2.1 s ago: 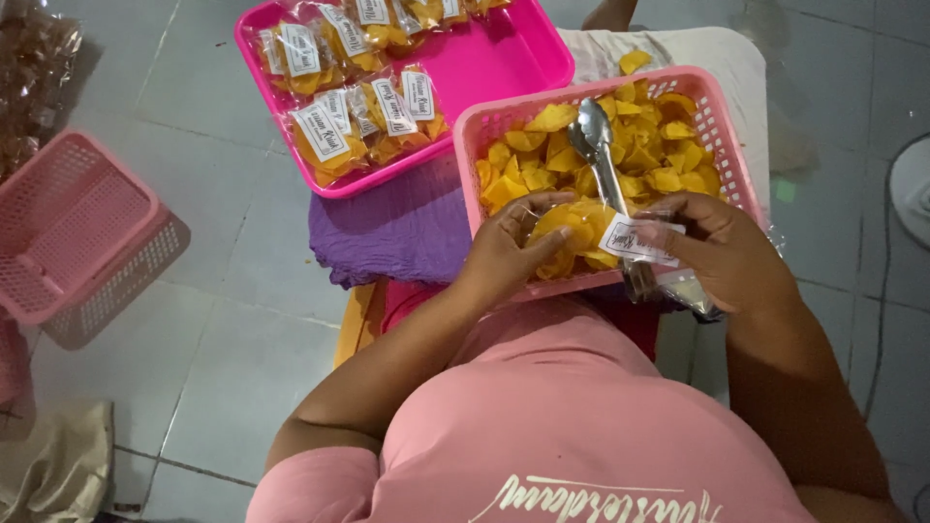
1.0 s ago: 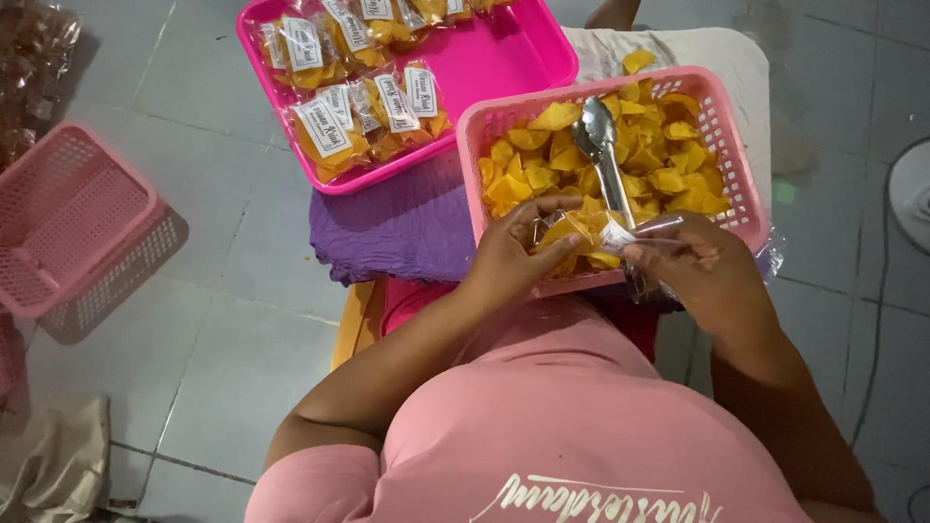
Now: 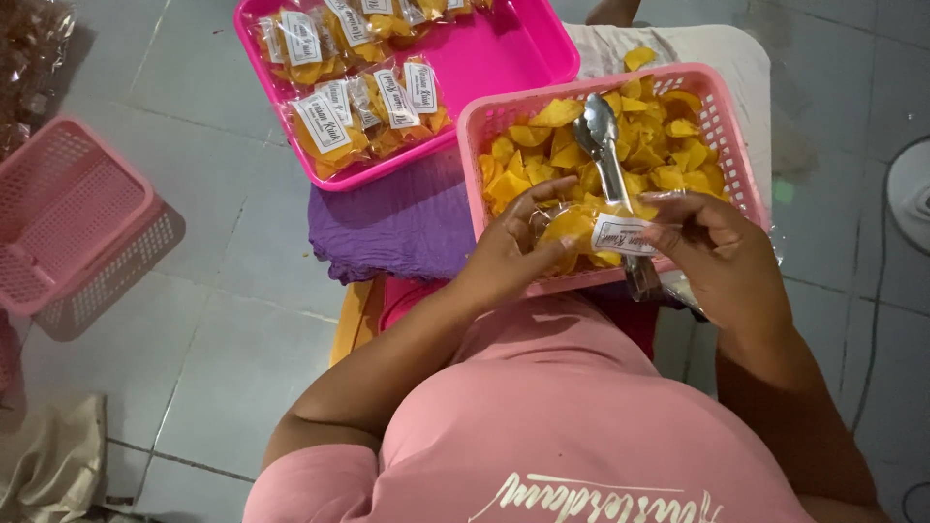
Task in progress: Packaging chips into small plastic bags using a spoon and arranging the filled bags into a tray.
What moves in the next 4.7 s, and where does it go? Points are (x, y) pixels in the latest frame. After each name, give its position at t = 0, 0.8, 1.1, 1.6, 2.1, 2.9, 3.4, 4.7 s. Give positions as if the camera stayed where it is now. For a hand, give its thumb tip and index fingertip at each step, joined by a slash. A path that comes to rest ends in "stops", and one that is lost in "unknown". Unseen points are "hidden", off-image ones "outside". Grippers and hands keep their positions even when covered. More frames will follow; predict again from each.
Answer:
small clear bag of chips with white label: (606, 232) (610, 228) (612, 224) (610, 221) (595, 221) (590, 218) (604, 232) (611, 253)
left hand: (575, 241)/(575, 185) (576, 236)/(582, 198) (559, 217)/(576, 191) (559, 214)/(576, 188) (577, 234)/(577, 191) (572, 228)/(567, 188) (587, 249)/(580, 189) (594, 286)/(586, 224)
right hand: (648, 232)/(646, 211) (644, 245)/(649, 204) (646, 235)/(656, 215) (643, 236)/(655, 209) (638, 231)/(653, 207) (636, 234)/(640, 230) (638, 237)/(649, 237) (655, 264)/(658, 252)

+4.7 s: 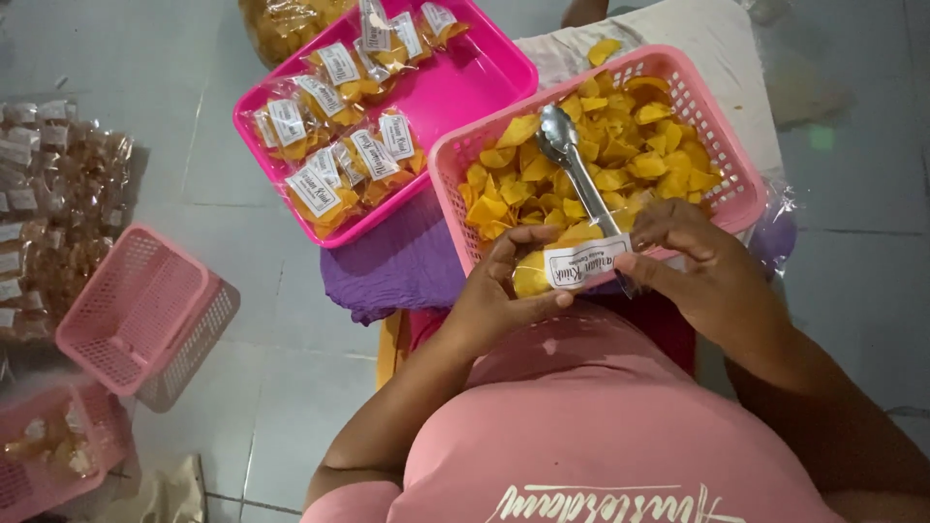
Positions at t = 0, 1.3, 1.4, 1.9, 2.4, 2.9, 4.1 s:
left hand: (568, 298)/(553, 238) (562, 293)/(549, 225) (567, 297)/(552, 225) (570, 297)/(544, 207) (567, 286)/(542, 215) (578, 301)/(578, 247) (582, 289)/(578, 244)
right hand: (627, 264)/(628, 251) (635, 286)/(623, 257) (632, 284)/(621, 252) (626, 269)/(609, 239) (615, 249)/(628, 225) (629, 244)/(628, 227) (604, 275)/(590, 243)

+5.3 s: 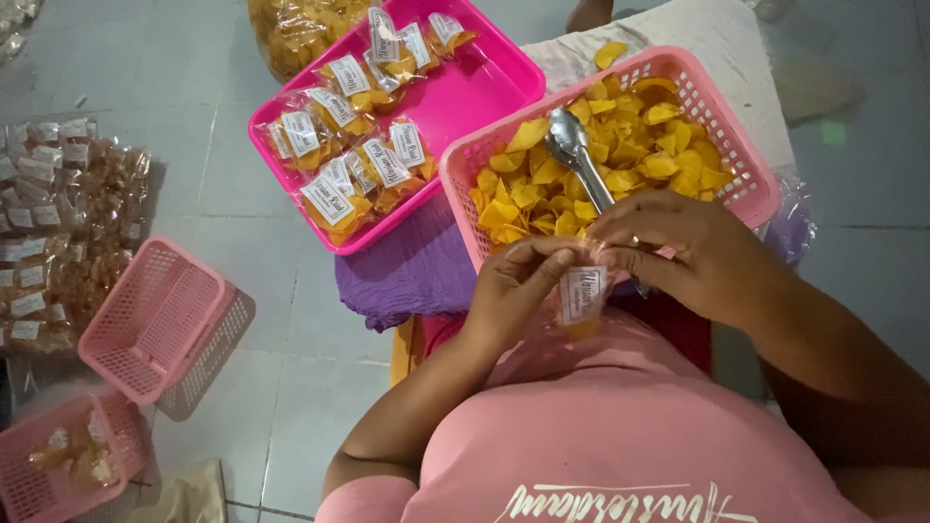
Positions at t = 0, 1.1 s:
small clear bag of chips with white label: (583, 291) (581, 270)
left hand: (567, 256)/(578, 248) (562, 269)/(543, 227)
right hand: (606, 269)/(587, 248) (605, 259)/(599, 228)

